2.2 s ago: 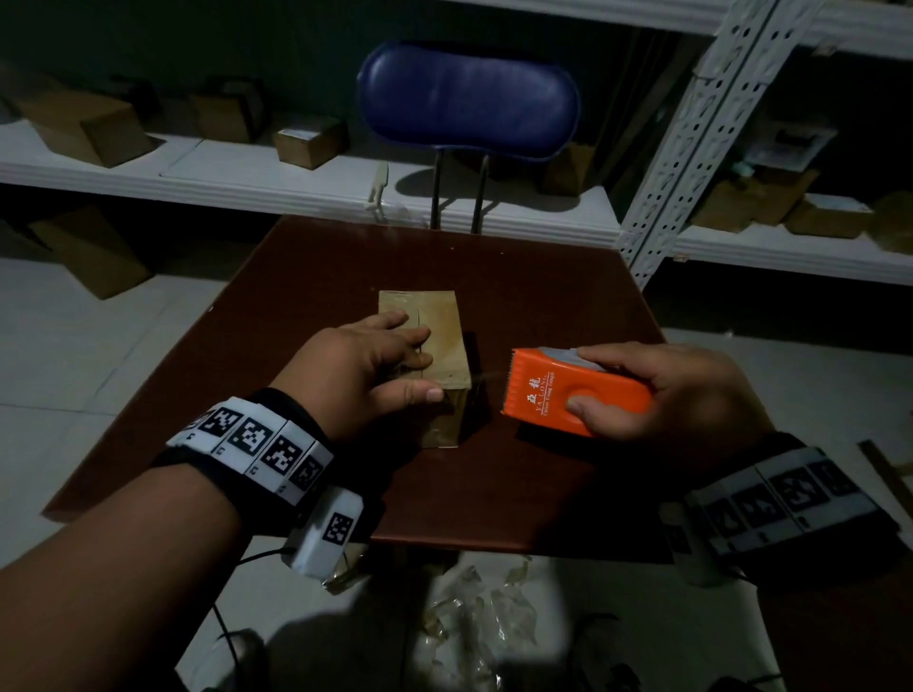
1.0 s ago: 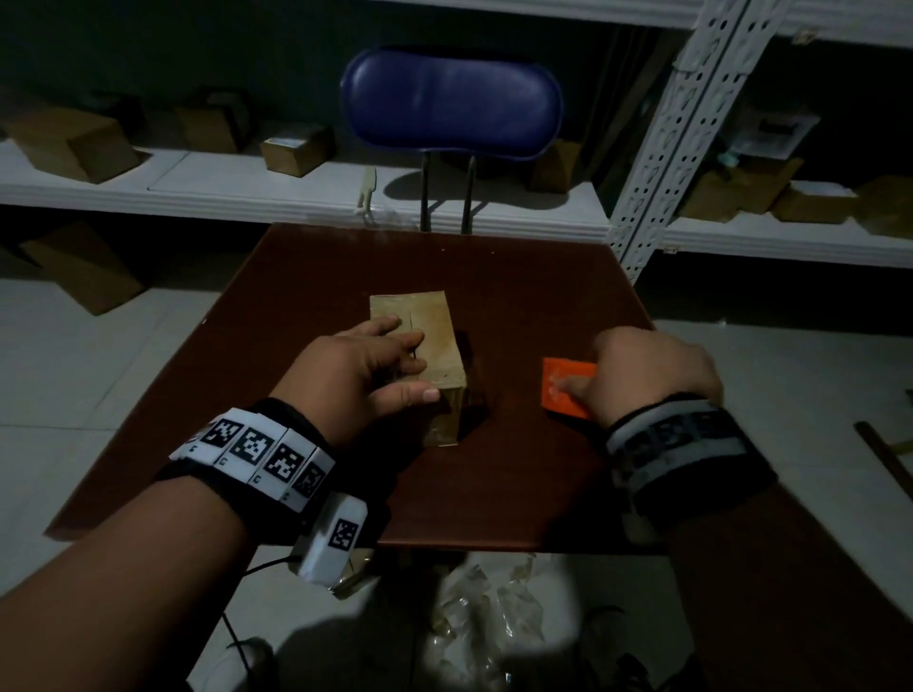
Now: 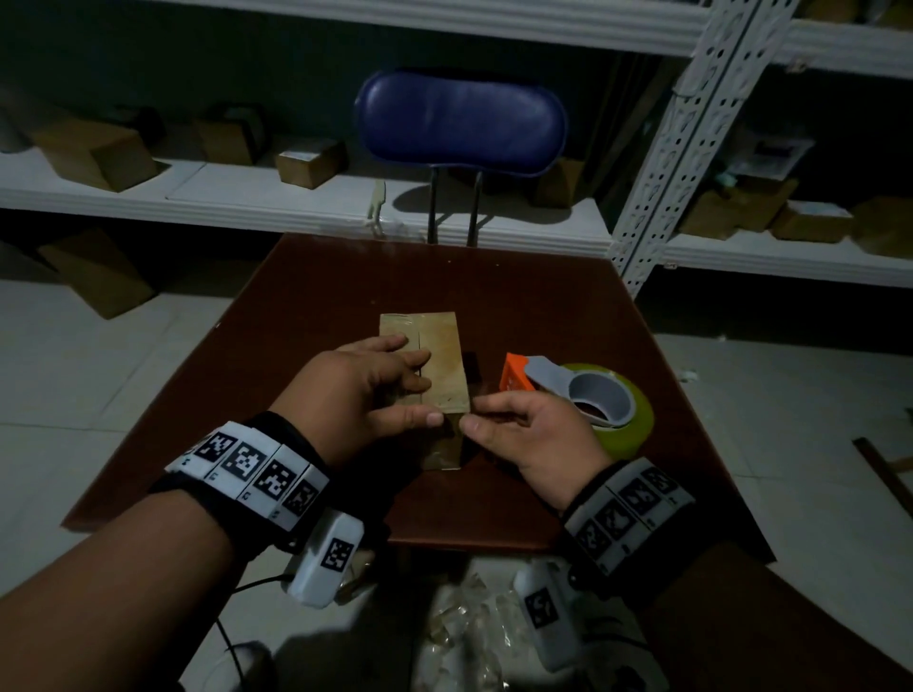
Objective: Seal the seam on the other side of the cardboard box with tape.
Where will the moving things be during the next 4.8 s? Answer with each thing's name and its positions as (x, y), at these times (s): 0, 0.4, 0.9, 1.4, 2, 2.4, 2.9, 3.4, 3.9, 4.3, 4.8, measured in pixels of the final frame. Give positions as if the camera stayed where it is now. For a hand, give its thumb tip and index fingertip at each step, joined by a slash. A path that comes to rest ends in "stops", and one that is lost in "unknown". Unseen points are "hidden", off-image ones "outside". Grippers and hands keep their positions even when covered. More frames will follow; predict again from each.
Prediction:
left hand: (431, 423)/(427, 386) (436, 427)/(431, 383) (386, 444)/(357, 414) (370, 432)/(352, 431) (363, 418)/(364, 416) (365, 411)/(357, 409) (367, 405)/(362, 404) (363, 398)/(362, 390) (363, 401)/(376, 385) (385, 418)/(385, 395) (390, 408)/(387, 406)
right hand: (457, 416)/(467, 400) (473, 423)/(480, 424) (470, 420)/(477, 419) (470, 419)/(475, 420) (472, 406)/(467, 408) (470, 402)/(468, 402) (475, 401)/(472, 403) (448, 417)/(450, 375) (447, 411)/(454, 372) (448, 403)/(440, 391) (445, 396)/(441, 398)

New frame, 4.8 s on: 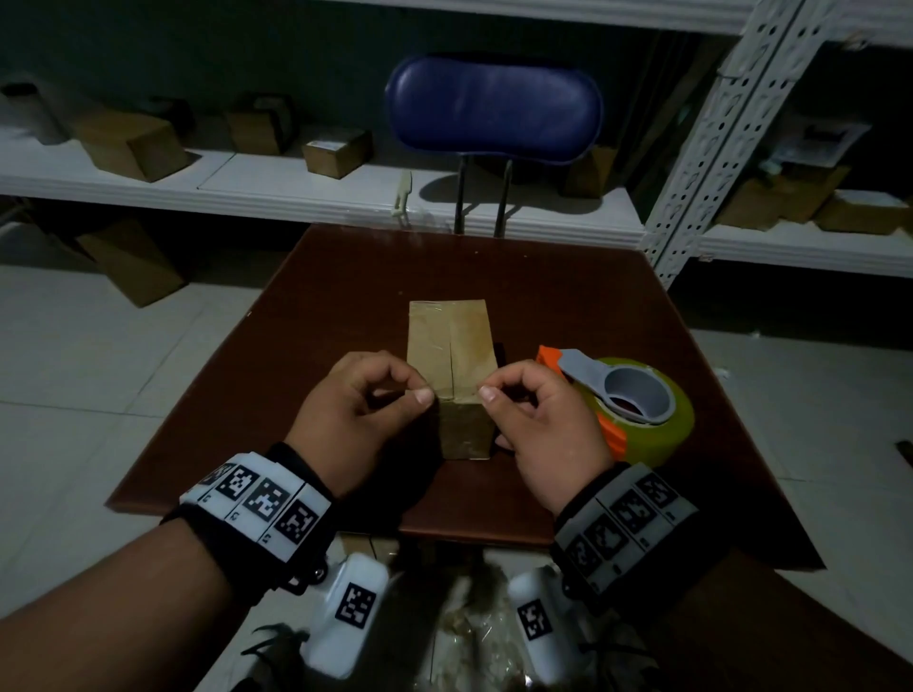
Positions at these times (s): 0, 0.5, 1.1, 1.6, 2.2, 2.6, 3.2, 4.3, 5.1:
small brown cardboard box: (452, 375) (459, 377) (450, 376) (452, 375) (451, 375) (452, 375) (455, 379) (425, 314) (425, 314)
orange tape dispenser with tape roll: (622, 404) (622, 404) (622, 404) (622, 404) (622, 404) (622, 404) (622, 404) (622, 404) (651, 409)
left hand: (425, 399)/(422, 397) (440, 376)/(412, 380) (455, 348)/(429, 335) (444, 361)/(448, 348) (457, 361)/(456, 346) (441, 358)/(446, 341) (407, 359)/(426, 339) (373, 330)/(347, 305) (564, 406)/(573, 407)
right hand: (481, 388)/(477, 390) (475, 379)/(508, 373) (490, 345)/(481, 350) (467, 365)/(469, 339) (463, 365)/(479, 336) (476, 363)/(487, 333) (514, 328)/(524, 311) (489, 295)/(466, 310) (690, 362)/(673, 374)

